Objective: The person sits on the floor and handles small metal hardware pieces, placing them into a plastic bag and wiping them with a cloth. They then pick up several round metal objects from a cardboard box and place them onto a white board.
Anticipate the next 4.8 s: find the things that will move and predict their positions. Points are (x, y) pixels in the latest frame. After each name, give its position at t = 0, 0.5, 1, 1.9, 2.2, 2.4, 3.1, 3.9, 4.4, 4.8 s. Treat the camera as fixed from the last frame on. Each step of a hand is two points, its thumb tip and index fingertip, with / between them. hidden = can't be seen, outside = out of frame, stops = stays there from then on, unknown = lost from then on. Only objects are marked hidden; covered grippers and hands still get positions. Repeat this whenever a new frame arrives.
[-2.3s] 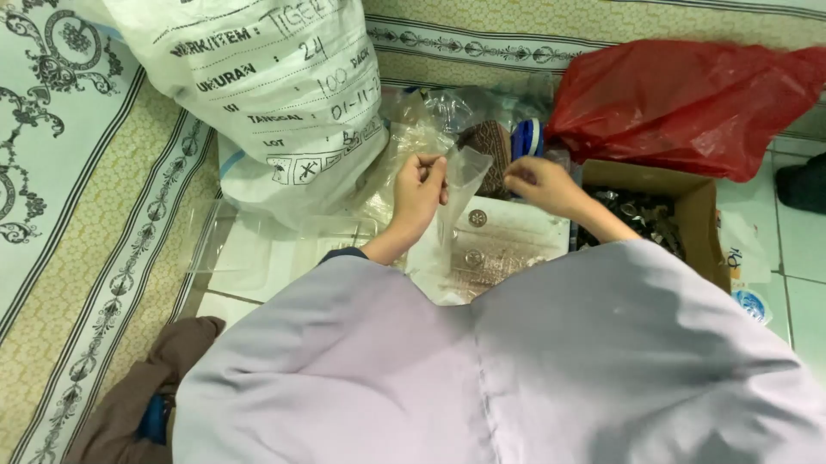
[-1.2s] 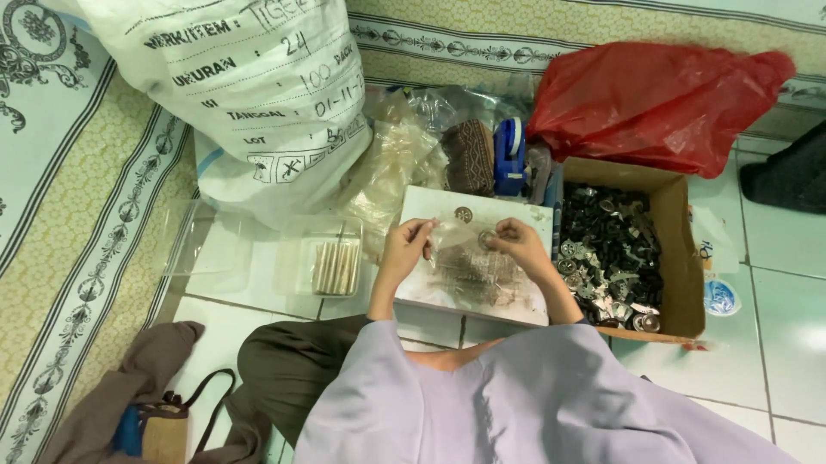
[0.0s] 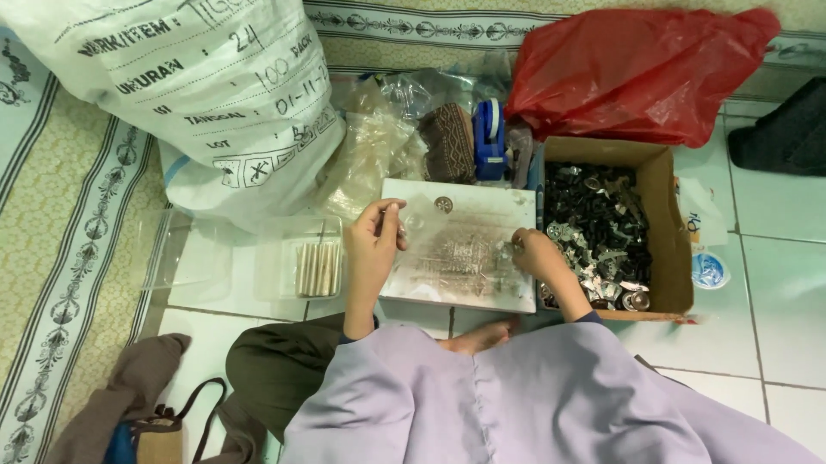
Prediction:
small clear plastic bag: (423, 236) (439, 235) (429, 242) (377, 246) (392, 244) (419, 248) (449, 255) (467, 233) (457, 219) (452, 233)
left hand: (391, 208)/(405, 207) (409, 222)/(422, 218) (401, 229)/(413, 225) (339, 223)/(352, 220) (364, 229)/(378, 226) (395, 232)/(406, 229) (449, 232)/(461, 230) (457, 269)/(453, 210) (456, 243)/(449, 247) (446, 244)/(440, 248)
right hand: (517, 259)/(514, 242) (462, 235)/(458, 211) (449, 222)/(450, 209) (436, 210)/(436, 189) (414, 242)/(413, 229) (423, 251)/(422, 242) (477, 246)/(456, 238) (485, 236)/(477, 243) (485, 229)/(477, 231) (479, 238)/(471, 240)

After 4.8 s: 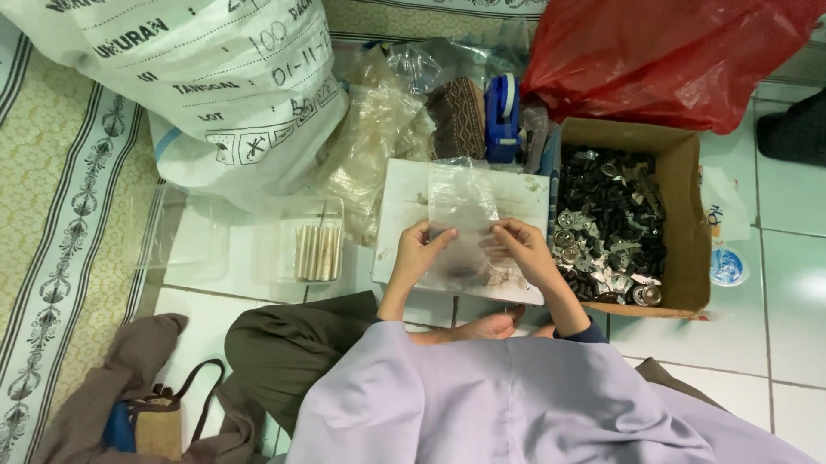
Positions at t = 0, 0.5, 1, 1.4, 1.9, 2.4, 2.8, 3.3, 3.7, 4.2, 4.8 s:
small clear plastic bag: (462, 222) (483, 219) (486, 237) (484, 239) (481, 247) (478, 242) (480, 242) (476, 246) stops
left hand: (455, 233)/(448, 237) (463, 222)/(462, 211) (463, 218)/(468, 210) (459, 216)/(463, 208) (450, 222)/(461, 230) (453, 220)/(456, 201) (445, 223)/(455, 220) (454, 228)/(447, 227) (447, 226)/(450, 223) (450, 241)/(453, 231) (444, 232)/(450, 231)
right hand: (490, 228)/(482, 229) (499, 223)/(494, 215) (519, 220)/(515, 213) (521, 225)/(524, 218) (525, 231)/(514, 235) (520, 226)/(515, 219) (522, 225)/(513, 222) (504, 232)/(503, 221) (508, 230)/(502, 228) (499, 243)/(494, 232) (501, 239)/(492, 235)

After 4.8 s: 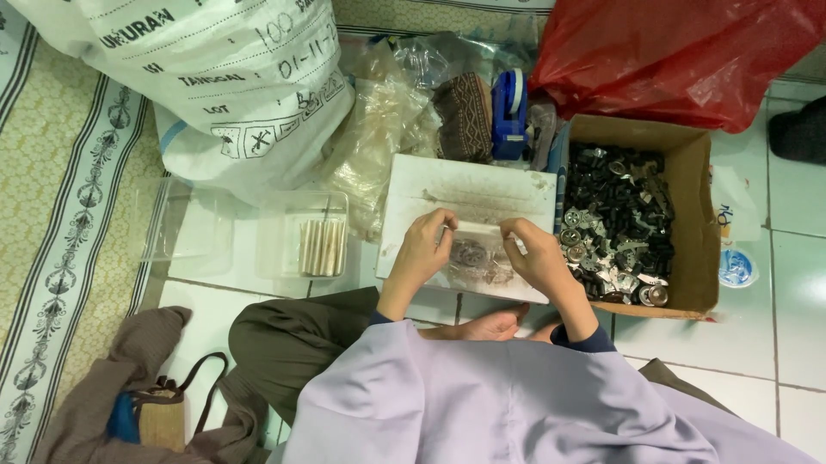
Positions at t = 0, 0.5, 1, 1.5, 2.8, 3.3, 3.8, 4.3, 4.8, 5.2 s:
left hand: (449, 229)/(456, 229) (454, 232)/(457, 226) (449, 236)/(457, 235) (454, 235)/(460, 227) (451, 240)/(458, 239) (455, 240)/(461, 231) (455, 243)/(458, 239) (451, 243)/(454, 244) (453, 246)/(456, 247) (463, 240)/(463, 227)
right hand: (507, 237)/(499, 233) (499, 237)/(499, 218) (501, 243)/(495, 243) (497, 240)/(494, 234) (495, 246)/(491, 244) (488, 242)/(486, 231) (491, 248)/(484, 243) (490, 248)/(489, 237) stops

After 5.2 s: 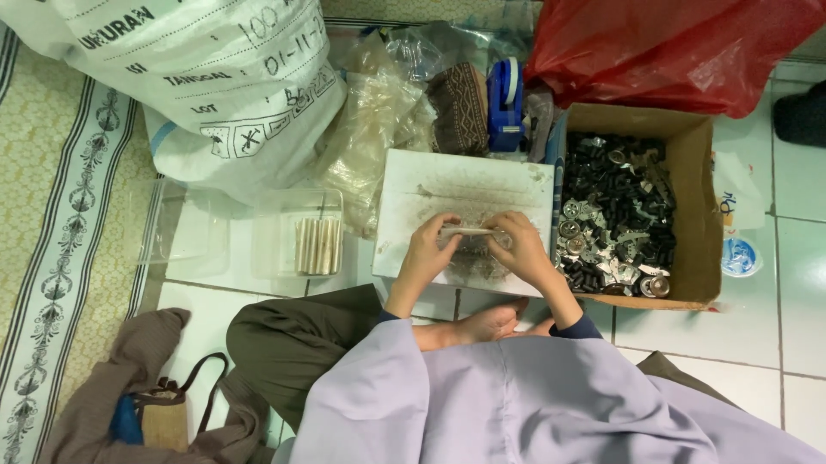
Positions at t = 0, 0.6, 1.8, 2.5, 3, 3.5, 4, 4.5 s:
small clear plastic bag: (472, 247) (470, 248) (444, 229) (463, 228) (457, 230) (470, 223) stops
left hand: (460, 234)/(460, 221) (458, 220)/(457, 216) (408, 239)/(397, 213) (428, 240)/(413, 216) stops
right hand: (487, 238)/(483, 226) (484, 235)/(481, 226) (436, 250)/(439, 220) (431, 226)/(435, 197) (474, 198)/(493, 166) (426, 246)/(426, 216) (495, 192)/(514, 165) (508, 220)/(521, 208)

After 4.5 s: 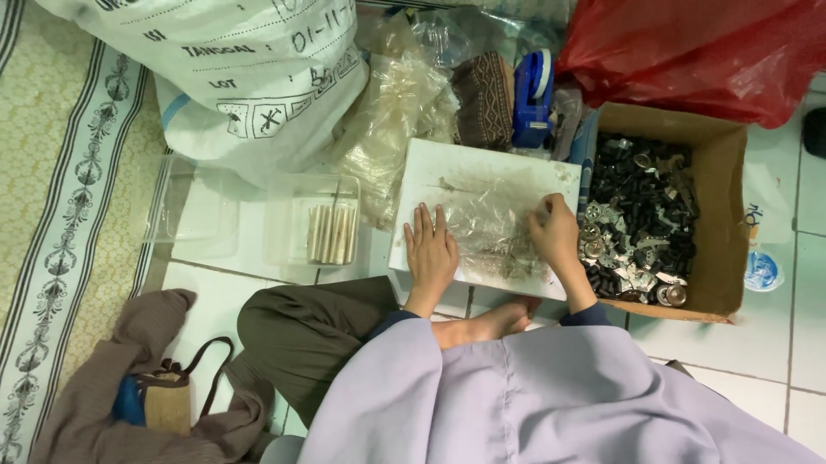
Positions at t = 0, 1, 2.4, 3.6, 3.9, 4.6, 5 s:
small clear plastic bag: (490, 224) (504, 235) (506, 242) (501, 246) stops
left hand: (449, 235)/(438, 208) (489, 210)/(470, 172) (481, 205)/(485, 191) (477, 214)/(483, 212) (473, 219)/(487, 222) (474, 222)/(480, 216) (470, 226)/(479, 228)
right hand: (530, 217)/(543, 206) (527, 205)/(525, 198) (542, 224)/(541, 215) (535, 228)/(532, 222) (538, 229)/(530, 224) (528, 230)/(524, 226) (528, 239)/(517, 231)

